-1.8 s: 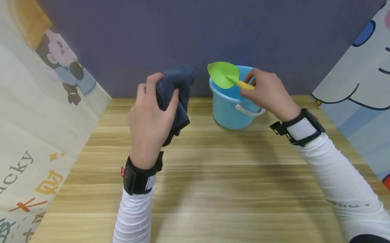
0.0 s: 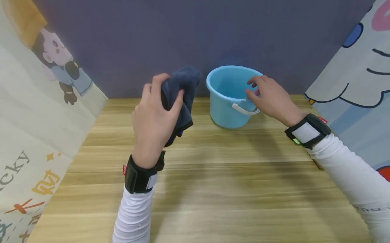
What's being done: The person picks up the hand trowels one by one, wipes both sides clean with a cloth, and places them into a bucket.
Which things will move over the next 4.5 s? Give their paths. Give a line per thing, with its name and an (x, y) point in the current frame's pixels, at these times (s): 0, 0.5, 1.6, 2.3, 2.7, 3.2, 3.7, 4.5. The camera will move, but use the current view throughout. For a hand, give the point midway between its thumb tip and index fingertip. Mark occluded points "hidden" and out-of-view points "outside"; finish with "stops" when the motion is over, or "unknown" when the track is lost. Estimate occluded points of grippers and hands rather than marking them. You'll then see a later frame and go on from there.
dark blue cloth: (181, 101) (184, 102) (187, 104) (188, 103) (190, 104) (196, 103) (210, 107) (218, 112)
light green trowel with wooden handle: (299, 143) (299, 143) (308, 140) (299, 133) (278, 116) (241, 100) (224, 98) (222, 98)
left hand: (176, 84) (180, 85) (183, 86) (184, 87) (187, 88) (193, 90) (209, 97) (223, 105)
right hand: (251, 87) (295, 125) (319, 150) (311, 144) (290, 129) (250, 112) (231, 110) (232, 116)

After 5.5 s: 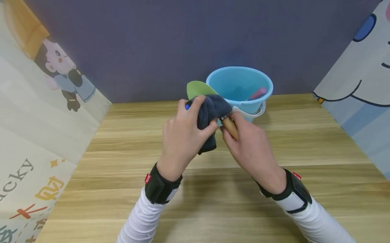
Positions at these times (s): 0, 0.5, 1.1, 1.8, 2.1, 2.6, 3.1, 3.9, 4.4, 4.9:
dark blue cloth: (210, 118) (203, 116) (200, 114) (189, 110) (183, 109) (182, 107) (203, 124) (201, 123) (194, 118) (183, 112)
light green trowel with wooden handle: (213, 107) (211, 111) (212, 113) (210, 115) (210, 115) (212, 113) (217, 105) (216, 109) (212, 113) (210, 115)
left hand: (212, 109) (204, 106) (202, 104) (189, 99) (183, 97) (182, 96) (205, 112) (203, 111) (195, 107) (182, 101)
right hand: (227, 124) (224, 126) (223, 127) (221, 130) (222, 130) (224, 127) (229, 122) (226, 127) (224, 130) (222, 131)

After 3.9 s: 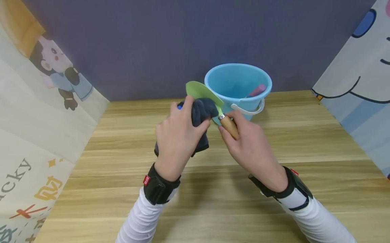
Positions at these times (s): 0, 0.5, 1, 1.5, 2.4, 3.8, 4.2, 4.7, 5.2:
dark blue cloth: (200, 120) (192, 116) (181, 110) (168, 105) (171, 106) (211, 118) (209, 117) (203, 113) (194, 110)
light green trowel with wooden handle: (214, 106) (211, 111) (209, 112) (208, 111) (216, 105) (213, 107) (213, 109) (210, 111) (209, 113)
left hand: (202, 109) (193, 104) (180, 99) (165, 91) (170, 90) (212, 107) (210, 105) (204, 100) (195, 96)
right hand: (224, 124) (223, 127) (221, 128) (221, 125) (226, 117) (225, 123) (224, 123) (222, 125) (220, 128)

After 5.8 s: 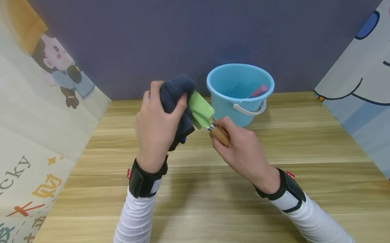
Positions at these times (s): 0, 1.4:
dark blue cloth: (178, 106) (166, 105)
light green trowel with wooden handle: (205, 117) (226, 95)
left hand: (177, 90) (165, 87)
right hand: (215, 133) (237, 102)

